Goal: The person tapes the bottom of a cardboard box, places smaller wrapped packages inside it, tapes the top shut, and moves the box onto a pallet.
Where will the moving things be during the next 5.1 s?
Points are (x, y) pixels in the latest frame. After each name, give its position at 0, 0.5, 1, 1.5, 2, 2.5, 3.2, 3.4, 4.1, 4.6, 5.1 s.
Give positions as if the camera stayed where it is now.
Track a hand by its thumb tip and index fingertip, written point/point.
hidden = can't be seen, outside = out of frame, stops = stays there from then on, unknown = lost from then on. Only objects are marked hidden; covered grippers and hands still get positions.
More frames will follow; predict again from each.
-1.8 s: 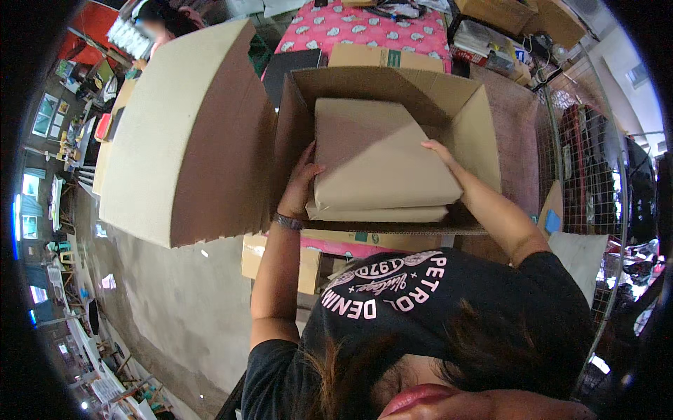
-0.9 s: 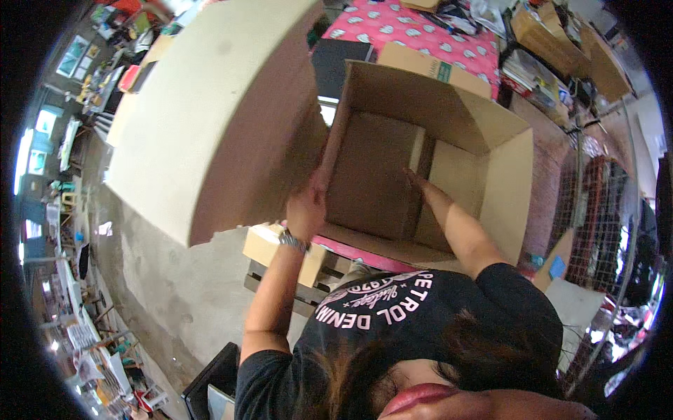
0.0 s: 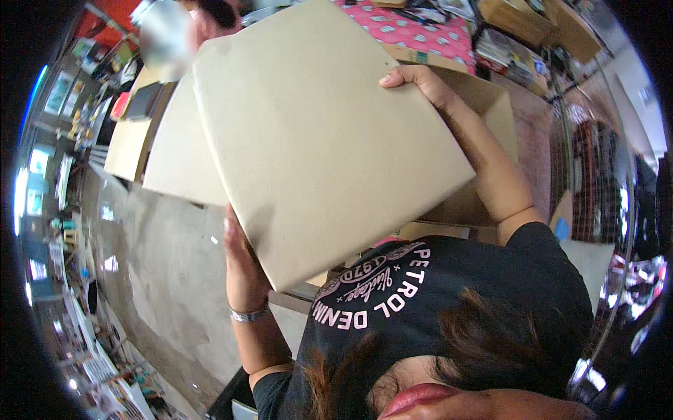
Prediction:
bundle of paper-wrapped packages: (326, 142) (470, 118) (466, 153) (442, 167) (437, 166) (442, 166) (442, 169) (443, 166) (446, 143) (446, 143) hidden
bundle of paper-wrapped packages: (181, 147) (181, 147) (181, 147) (181, 147) (181, 147) (181, 147) (181, 147) (181, 147) (218, 109) (317, 137) (430, 146)
left hand: (223, 225)/(248, 196) (400, 113)/(420, 127) (429, 150)/(427, 168) (400, 176)/(390, 173) (363, 215)/(357, 202) (431, 181)/(425, 151) (415, 205)/(411, 170) (417, 204)/(416, 170) (135, 177)/(147, 169) (233, 216)/(246, 200) (375, 146)/(372, 129)
right hand: (383, 80)/(366, 83) (505, 159)/(527, 101) (491, 164)/(506, 143) (406, 128)/(404, 116) (419, 118)/(423, 122) (428, 121)/(436, 121) (434, 124)/(437, 123) (457, 139)/(464, 131) (281, 122)/(289, 122) (390, 117)/(370, 126) (487, 152)/(469, 158)

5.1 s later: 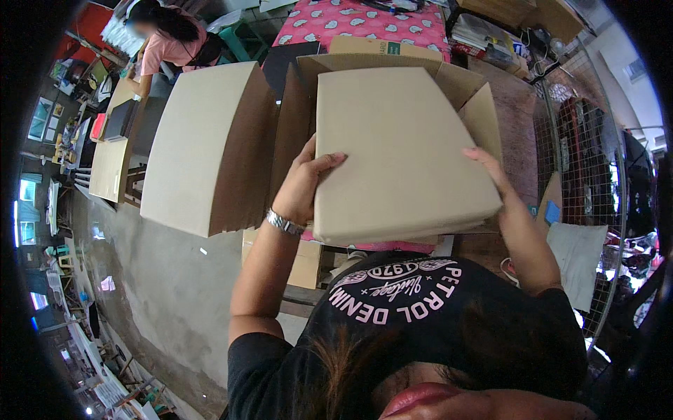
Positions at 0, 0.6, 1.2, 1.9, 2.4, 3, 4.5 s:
large brown cardboard box: (387, 147) (387, 147) (387, 147) (387, 147) (387, 147) (379, 172) (386, 149)
bundle of paper-wrapped packages: (400, 152) (422, 154) (430, 165) (436, 148) stops
left hand: (342, 156)/(339, 135) (377, 165)/(378, 172) (358, 157)/(359, 149) (140, 201)/(146, 198) (284, 162)/(260, 142) (278, 216)/(294, 208) (387, 230)/(382, 205)
right hand: (466, 149)/(447, 156) (464, 157)/(456, 144) (456, 150)/(473, 147) (337, 143)/(347, 131) (502, 126)/(508, 123) (468, 232)/(453, 219) (404, 83)/(422, 88)

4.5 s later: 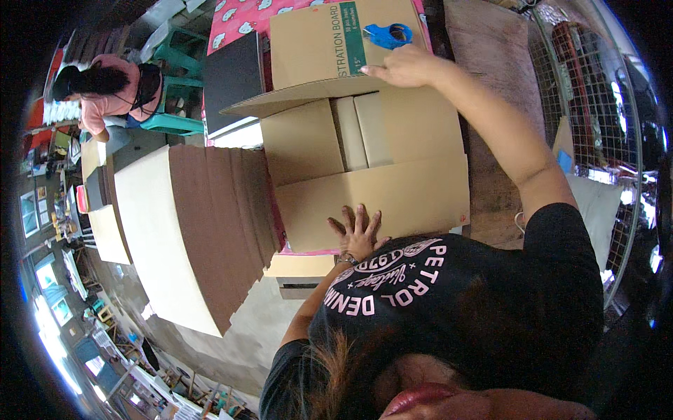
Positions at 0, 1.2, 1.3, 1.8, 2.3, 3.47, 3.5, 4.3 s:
blue tape dispenser: (388, 36) (393, 39) (394, 45) (402, 169) (378, 177) (339, 181) (348, 178) (501, 159)
left hand: (388, 240)/(378, 212) (392, 220)/(369, 185) (393, 218)/(370, 182) (384, 194)/(364, 171) (354, 178)/(362, 176) (353, 203)/(328, 177) (362, 204)/(336, 174) (464, 198)/(468, 158)
right hand: (368, 76)/(395, 70) (391, 50)/(401, 37) (390, 55)/(398, 42) (412, 182)/(404, 157) (395, 184)/(374, 158) (355, 190)/(346, 178) (363, 189)/(351, 176) (517, 169)/(502, 159)

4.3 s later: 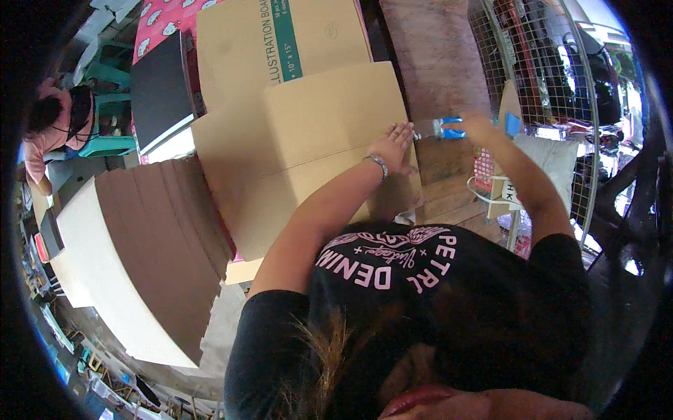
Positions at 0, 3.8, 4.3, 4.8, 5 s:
large brown cardboard box: (307, 160) (317, 318) (306, 331) (272, 295) (267, 296)
left hand: (412, 173)/(411, 131) (264, 331)/(266, 325) (266, 343)/(271, 340) (236, 317)/(241, 314) (246, 309)/(243, 306)

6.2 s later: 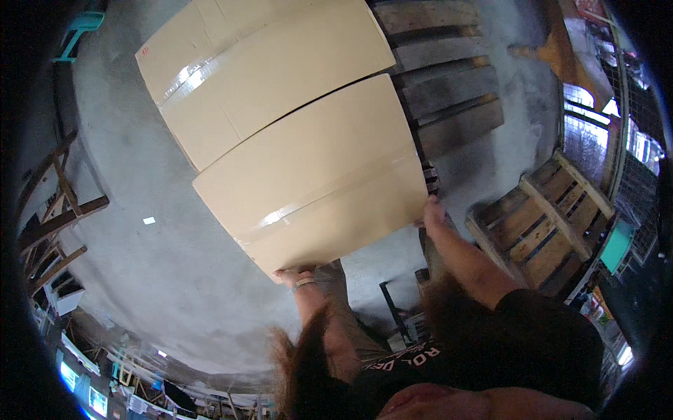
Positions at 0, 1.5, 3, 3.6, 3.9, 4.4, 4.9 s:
large brown cardboard box: (319, 181) (312, 183) (311, 167) (318, 161) stops
left hand: (270, 271)/(283, 254) (225, 249)/(238, 246) (265, 253)/(261, 247) (216, 304)/(221, 294) (177, 331)/(180, 323) (167, 315)/(172, 301) (133, 243)/(142, 232)
right hand: (430, 193)/(426, 203) (420, 159)/(418, 160) (454, 239)/(454, 237) (487, 272)/(482, 269) (427, 339)/(423, 322) (423, 314)/(420, 304) (379, 324)/(377, 313)

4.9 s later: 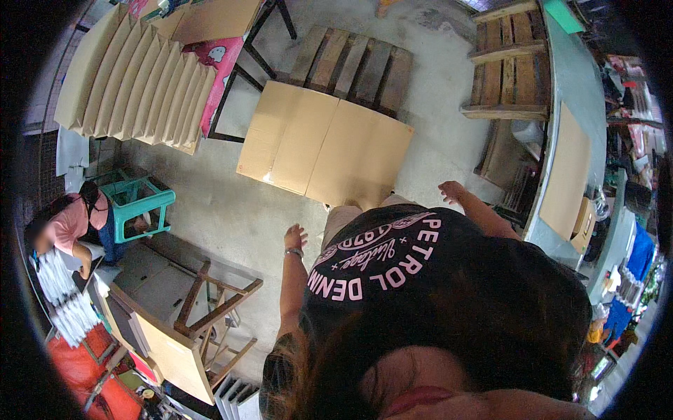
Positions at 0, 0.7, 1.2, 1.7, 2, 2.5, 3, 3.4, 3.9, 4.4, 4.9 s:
blue tape dispenser: hidden outside outside outside outside outside outside outside outside (171, 3) outside
left hand: (296, 226)/(298, 226) (331, 271)/(331, 270) (373, 168)/(371, 168) (364, 141)/(361, 144) (380, 49)/(379, 49) outside (345, 25)/(338, 32) (270, 41)/(267, 49) (248, 54)/(237, 59) (245, 27)/(226, 38) outside
right hand: (435, 190)/(434, 189) (457, 194)/(455, 189) (499, 174)/(496, 172) (512, 137)/(511, 140) (527, 136)/(526, 141) (484, 41)/(482, 46) outside outside outside (187, 5)/(186, 3) outside

